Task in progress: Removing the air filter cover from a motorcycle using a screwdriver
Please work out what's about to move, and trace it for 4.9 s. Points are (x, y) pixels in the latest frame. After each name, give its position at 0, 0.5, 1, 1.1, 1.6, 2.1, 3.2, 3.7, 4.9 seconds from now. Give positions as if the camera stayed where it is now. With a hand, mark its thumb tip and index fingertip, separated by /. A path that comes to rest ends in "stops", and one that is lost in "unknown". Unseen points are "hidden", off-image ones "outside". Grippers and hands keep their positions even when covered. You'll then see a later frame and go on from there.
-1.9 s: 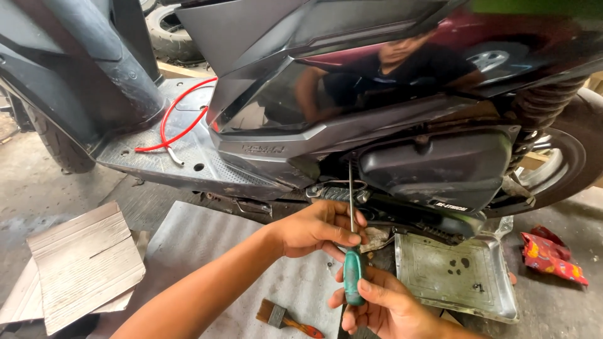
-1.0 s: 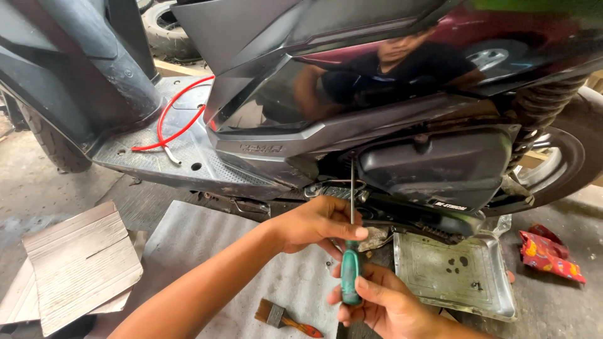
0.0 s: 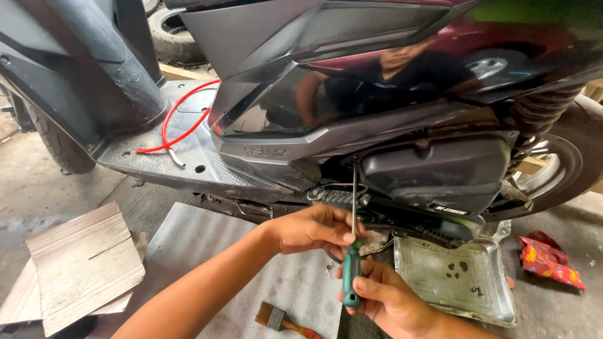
green-handled screwdriver: (352, 256) (354, 255) (355, 253) (360, 252) (357, 249) (360, 250) (359, 250) (396, 278) (405, 284)
left hand: (350, 241)/(361, 236) (353, 235)/(365, 232) (360, 218)/(348, 194) (364, 210)/(348, 178) (359, 200)/(350, 162) (357, 198)/(351, 166) (353, 197)/(349, 166) (339, 171)/(341, 161) (347, 167)/(348, 162)
right hand: (356, 285)/(342, 277) (357, 286)/(336, 279) (359, 282)/(337, 276) (359, 282)/(346, 273) (366, 267)/(339, 264) (349, 267)/(345, 279) (352, 255)/(350, 277) (387, 312)/(386, 314) (395, 316)/(397, 316)

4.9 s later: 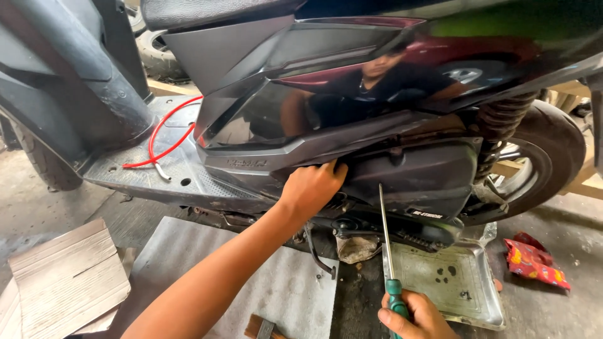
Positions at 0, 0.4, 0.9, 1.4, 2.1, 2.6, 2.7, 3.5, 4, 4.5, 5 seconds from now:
green-handled screwdriver: (393, 284) (398, 286) (418, 293) outside outside outside outside (476, 293) (470, 288) (470, 277) (471, 271)
left hand: (332, 172)/(333, 167) (330, 170)/(337, 159) (332, 175)/(335, 165) (516, 327)/(519, 322) (454, 293)/(448, 294) (487, 292)/(497, 298) (496, 290)/(507, 291) (464, 248)/(454, 221) (460, 245)/(455, 217) (475, 252)/(468, 258) (469, 248)/(477, 254)
right hand: (384, 317)/(386, 317) (389, 318)/(391, 317) (411, 328)/(410, 324) outside outside outside outside (481, 305)/(461, 312) (475, 298)/(454, 307) (479, 285)/(451, 290) (493, 300)/(451, 293)

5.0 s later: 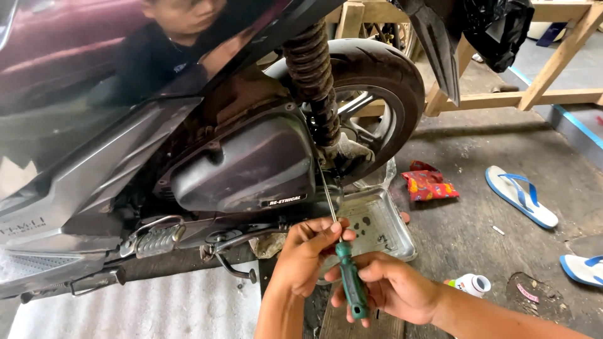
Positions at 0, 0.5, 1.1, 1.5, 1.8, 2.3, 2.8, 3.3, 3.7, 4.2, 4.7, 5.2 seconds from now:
green-handled screwdriver: (343, 250) (342, 252) (343, 254) (340, 258) (342, 259) (342, 258) (349, 260) (358, 263) (358, 265) (359, 262) (353, 265) (351, 270)
left hand: (336, 226)/(347, 228) (337, 225)/(340, 220) (341, 229)/(344, 220) (333, 229)/(342, 213) (334, 227)/(341, 218) (335, 226)/(340, 215) (344, 227)/(344, 207) (346, 229)/(347, 215) (342, 232)/(342, 221) (341, 219)/(350, 215) (343, 214)/(350, 217) (337, 221)/(349, 219)
right hand: (364, 274)/(330, 280) (358, 270)/(336, 284) (352, 279)/(342, 285) (353, 267)/(340, 275) (352, 254)/(329, 274) (351, 253)/(337, 259) (350, 247)/(345, 255) (353, 244)/(344, 249) (359, 238)/(344, 247) (357, 235)/(342, 244) (366, 197)/(370, 212) (330, 164)/(327, 173)

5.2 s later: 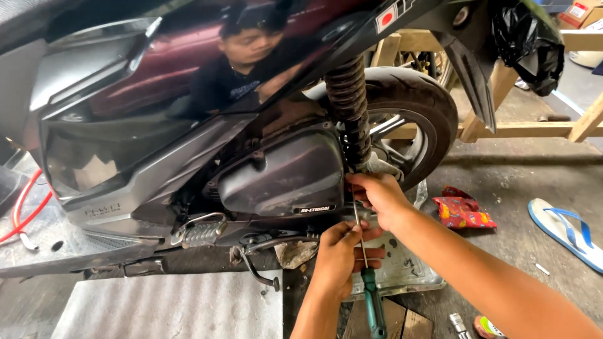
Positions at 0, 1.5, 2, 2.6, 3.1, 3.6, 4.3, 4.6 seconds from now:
green-handled screwdriver: (367, 275) (383, 335) (366, 322) (333, 292) (335, 268) (329, 267) (327, 265) (323, 267)
left hand: (356, 227)/(368, 227) (379, 294)/(383, 297) (358, 273)/(364, 271) (319, 256)/(326, 242) (322, 236)/(329, 232) (313, 234)/(323, 230) (312, 232)/(320, 228) (307, 231)/(318, 228)
right hand: (353, 176)/(350, 184) (398, 270)/(398, 268) outside/(365, 338) (346, 330)/(331, 335) (347, 296)/(331, 307) (341, 291)/(327, 301) (340, 287)/(326, 292) (333, 284)/(328, 308)

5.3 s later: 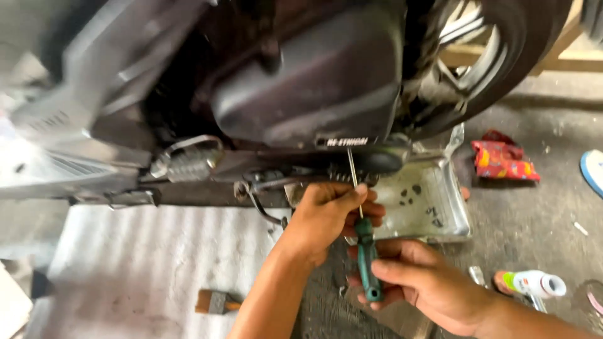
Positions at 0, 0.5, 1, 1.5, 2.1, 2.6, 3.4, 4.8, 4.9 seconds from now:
green-handled screwdriver: (364, 231) (359, 247) (367, 258) (365, 255) (364, 259) stops
left hand: (362, 189)/(374, 200) (359, 207)/(354, 190) (359, 205)/(368, 187) (357, 198)/(372, 196) (358, 197)/(370, 201) (351, 205)/(365, 202) (354, 204)/(371, 195) (347, 202)/(366, 195) (349, 201)/(369, 191)
right hand: (380, 268)/(354, 260) (382, 277)/(346, 261) (387, 296)/(348, 276) (376, 298)/(348, 285) (371, 313)/(339, 293) (358, 310)/(335, 297) (367, 313)/(350, 286) (371, 246)/(349, 256) (366, 244)/(358, 260)

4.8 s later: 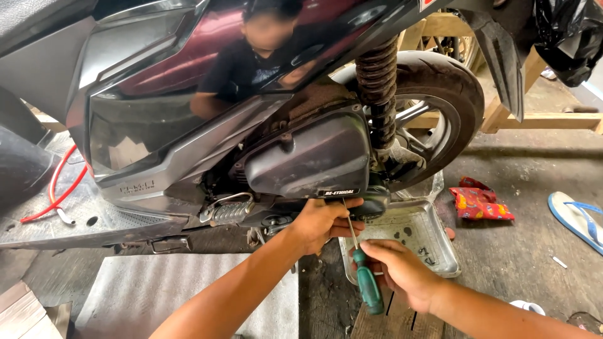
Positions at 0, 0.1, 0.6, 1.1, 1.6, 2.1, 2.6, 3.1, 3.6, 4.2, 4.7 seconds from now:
green-handled screwdriver: (360, 258) (360, 258) (357, 256) (366, 255) (357, 256) (354, 257) (353, 259) (354, 256) (354, 259) (356, 263) (387, 258)
left hand: (344, 213)/(357, 208) (345, 212)/(359, 205) (349, 208)/(359, 201) (350, 206)/(358, 202) (350, 202)/(358, 200) (346, 203)/(356, 202) (347, 202)/(354, 199) (348, 201)/(356, 197) (349, 202)/(359, 201) stops
right hand: (364, 243)/(349, 255) (360, 242)/(356, 257) (355, 237)/(347, 250) (349, 237)/(358, 245) (352, 234)/(359, 243) (350, 232)/(350, 241) (345, 230)/(348, 243) (346, 231)/(349, 241) (352, 233)/(346, 240) (354, 236)/(344, 241) (385, 258)/(376, 268)

